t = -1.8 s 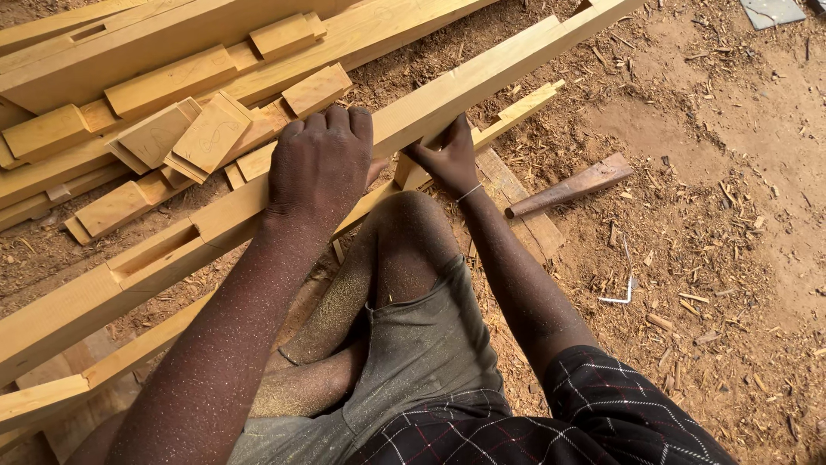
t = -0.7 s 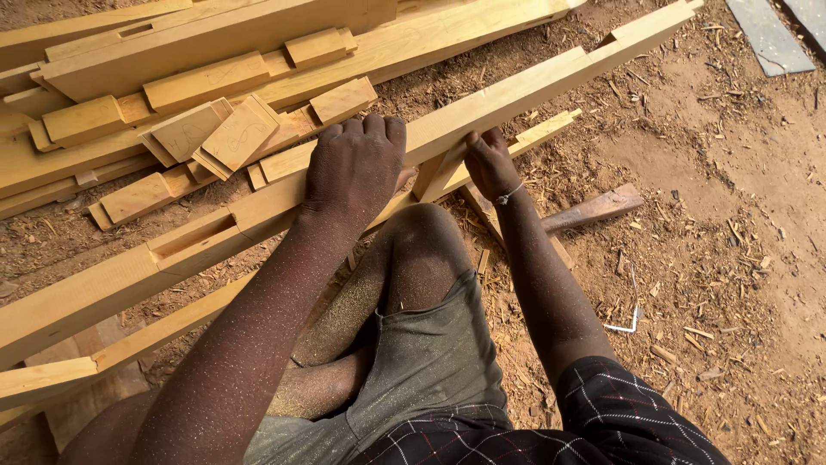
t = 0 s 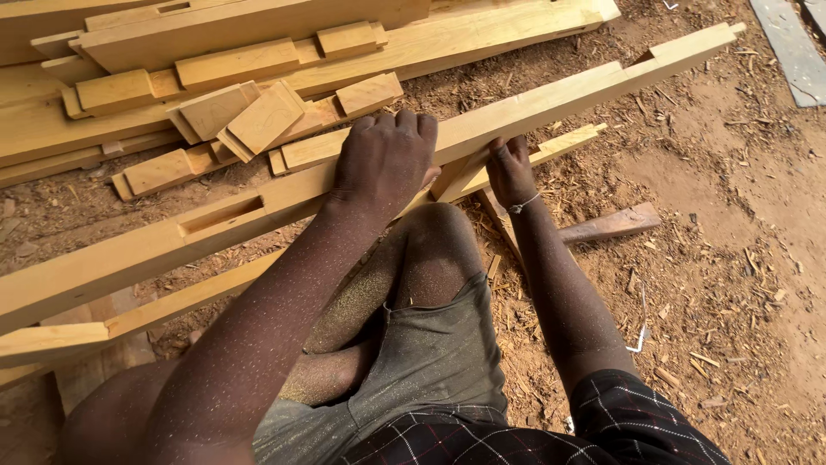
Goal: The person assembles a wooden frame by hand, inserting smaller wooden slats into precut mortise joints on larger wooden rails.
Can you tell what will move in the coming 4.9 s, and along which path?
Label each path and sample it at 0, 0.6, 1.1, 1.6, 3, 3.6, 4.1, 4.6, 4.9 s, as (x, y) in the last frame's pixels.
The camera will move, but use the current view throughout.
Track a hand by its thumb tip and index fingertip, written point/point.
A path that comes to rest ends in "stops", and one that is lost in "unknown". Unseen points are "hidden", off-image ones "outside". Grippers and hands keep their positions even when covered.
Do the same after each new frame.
wooden frame with long mortised rails: (245, 216) (280, 190) (298, 188) (308, 158) (185, 177) (165, 166) (242, 177) (244, 175) (226, 179)
left hand: (433, 176)/(407, 130) (196, 298)/(163, 292) (273, 302)/(235, 261) (248, 288)/(242, 266) outside outside outside outside outside
right hand: (499, 141)/(491, 124) (519, 131)/(509, 120) (471, 190)/(455, 151) (275, 214)/(297, 179) (263, 156)/(275, 143) (255, 150)/(267, 136) (239, 151)/(254, 133) (228, 151)/(244, 131) (214, 168)/(230, 145)

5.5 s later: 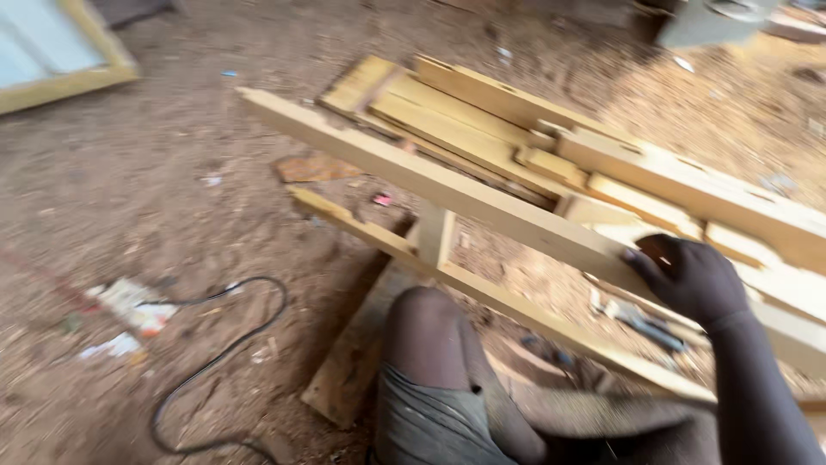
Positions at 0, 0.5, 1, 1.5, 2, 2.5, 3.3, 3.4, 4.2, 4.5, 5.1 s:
wooden frame with long mortised rails: (613, 262) (592, 233) (574, 248) (613, 261) (585, 248) (582, 253) (593, 293) (592, 300) (575, 297) (608, 301) (609, 234)
left hand: (225, 344)/(216, 330) (242, 343)/(230, 322) (553, 266)/(547, 250) (557, 324)/(541, 324) (504, 280)/(494, 295) (497, 273)/(493, 281) (521, 272)/(513, 278) (523, 272)/(515, 276) (528, 280)/(526, 285) (527, 276)/(524, 285) (526, 278)/(520, 280)
right hand: (627, 256)/(642, 252) (607, 225)/(630, 221) (595, 245)/(621, 237) (624, 244)/(643, 238) (601, 231)/(630, 229) (605, 259)/(622, 238) (689, 352)/(751, 353) (684, 351)/(743, 357) (687, 349)/(744, 344) (715, 353)/(773, 342) (700, 292)/(763, 292)

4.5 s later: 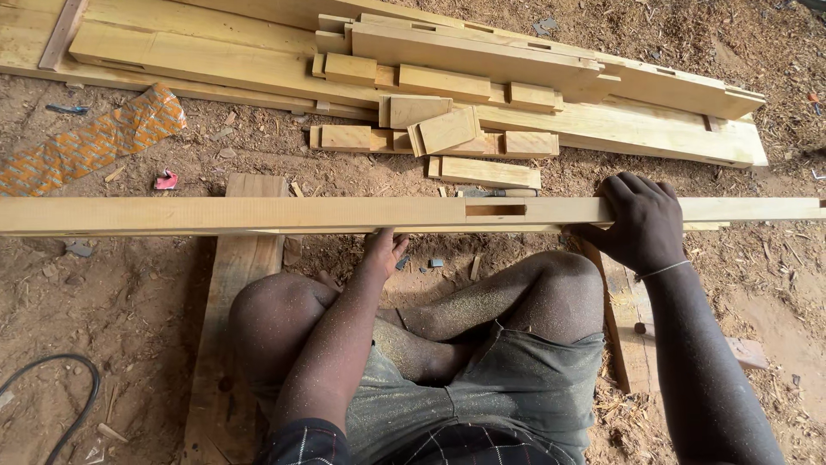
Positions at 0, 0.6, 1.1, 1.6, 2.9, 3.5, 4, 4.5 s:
wooden frame with long mortised rails: (471, 213) (447, 148) (455, 171) (444, 215) (441, 201) (440, 188) (446, 149) (448, 120)
short wooden slat with tenons: (416, 111) (416, 111) (416, 111) (416, 111) (407, 104) (397, 112) (405, 190) (396, 196)
left hand: (395, 217)/(397, 225) (394, 221)/(391, 222) (396, 227)/(402, 233) (435, 226)/(426, 231) (383, 123)/(377, 86) (383, 143)/(368, 128) (382, 183)/(380, 187) (378, 211)/(378, 215)
right hand: (565, 230)/(602, 201) (538, 178)/(581, 155) (550, 206)/(592, 185) (537, 231)/(585, 205) (527, 193)/(581, 176) (528, 192)/(576, 171) (537, 172)/(584, 156) (531, 145)/(578, 134)

